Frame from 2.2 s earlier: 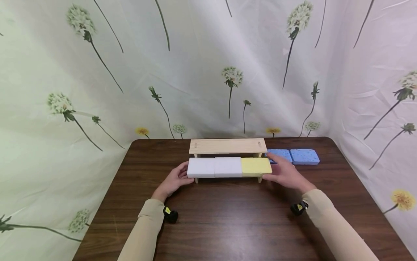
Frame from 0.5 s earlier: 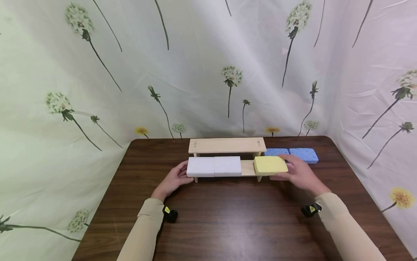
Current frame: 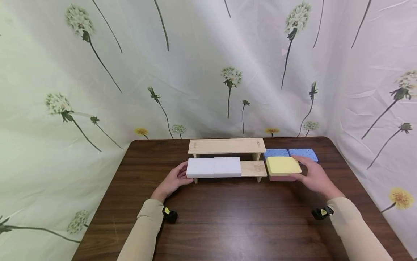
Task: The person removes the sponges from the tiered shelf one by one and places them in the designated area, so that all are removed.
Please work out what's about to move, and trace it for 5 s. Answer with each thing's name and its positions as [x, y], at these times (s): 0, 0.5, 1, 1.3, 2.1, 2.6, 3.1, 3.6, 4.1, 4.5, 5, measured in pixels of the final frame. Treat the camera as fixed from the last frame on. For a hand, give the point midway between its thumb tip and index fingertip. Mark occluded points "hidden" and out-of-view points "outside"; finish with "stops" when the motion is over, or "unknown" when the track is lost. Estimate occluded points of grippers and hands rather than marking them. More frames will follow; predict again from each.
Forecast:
yellow sponge: [284, 165] [294, 166] [303, 167] [308, 169] [314, 171] [312, 173] [311, 173] stops
right hand: [282, 165] [293, 166] [303, 168] [307, 169] [314, 171] [311, 174] [309, 173] [308, 172] [309, 172] [309, 170] [299, 165]

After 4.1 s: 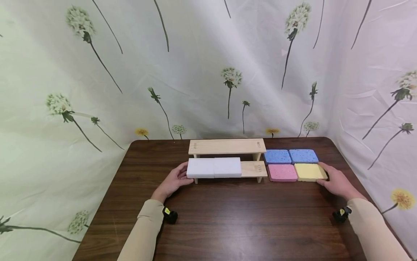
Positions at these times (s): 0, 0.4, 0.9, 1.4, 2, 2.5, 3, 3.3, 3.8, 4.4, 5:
right hand: [309, 172] [310, 170] [299, 166] [281, 163] [259, 163] [244, 165] [234, 166] [230, 166] stops

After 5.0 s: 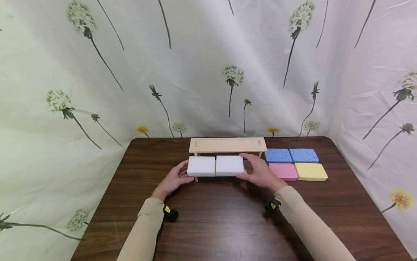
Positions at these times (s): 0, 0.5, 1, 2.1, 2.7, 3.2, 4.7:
white sponge: [230, 165] [231, 165] [236, 166] [250, 171] [259, 176] [265, 179] [285, 192]
right hand: [230, 164] [232, 164] [236, 166] [249, 172] [258, 176] [264, 180] [282, 191]

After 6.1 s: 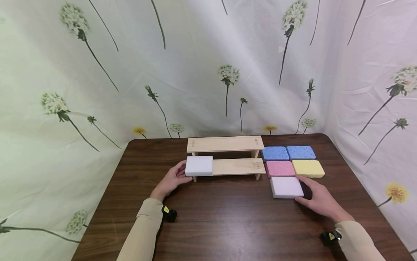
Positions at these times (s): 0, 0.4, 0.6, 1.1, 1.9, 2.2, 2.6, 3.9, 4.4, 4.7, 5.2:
right hand: [287, 186] [288, 186] [288, 186] [289, 184] [259, 175] [249, 173] [236, 171] [205, 166] [202, 164] stops

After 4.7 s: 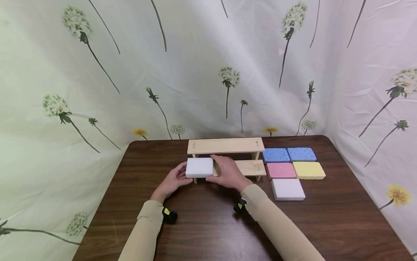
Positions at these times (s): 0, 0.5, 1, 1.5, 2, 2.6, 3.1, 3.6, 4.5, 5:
white sponge: [199, 167] [201, 168] [205, 169] [210, 169] [221, 170] [227, 175] [238, 177] [251, 178] [274, 177] [289, 179]
right hand: [200, 167] [201, 166] [206, 168] [211, 168] [221, 169] [228, 174] [239, 176] [251, 177] [274, 177] [290, 178]

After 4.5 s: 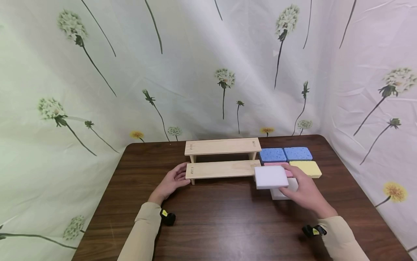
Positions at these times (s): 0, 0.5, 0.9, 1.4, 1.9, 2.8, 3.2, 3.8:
white sponge: [271, 177] [286, 178] [299, 177] [309, 179] [316, 183] [316, 188] [316, 188] hidden
right hand: [271, 176] [287, 177] [299, 177] [309, 179] [317, 184] [318, 188] [317, 187] unknown

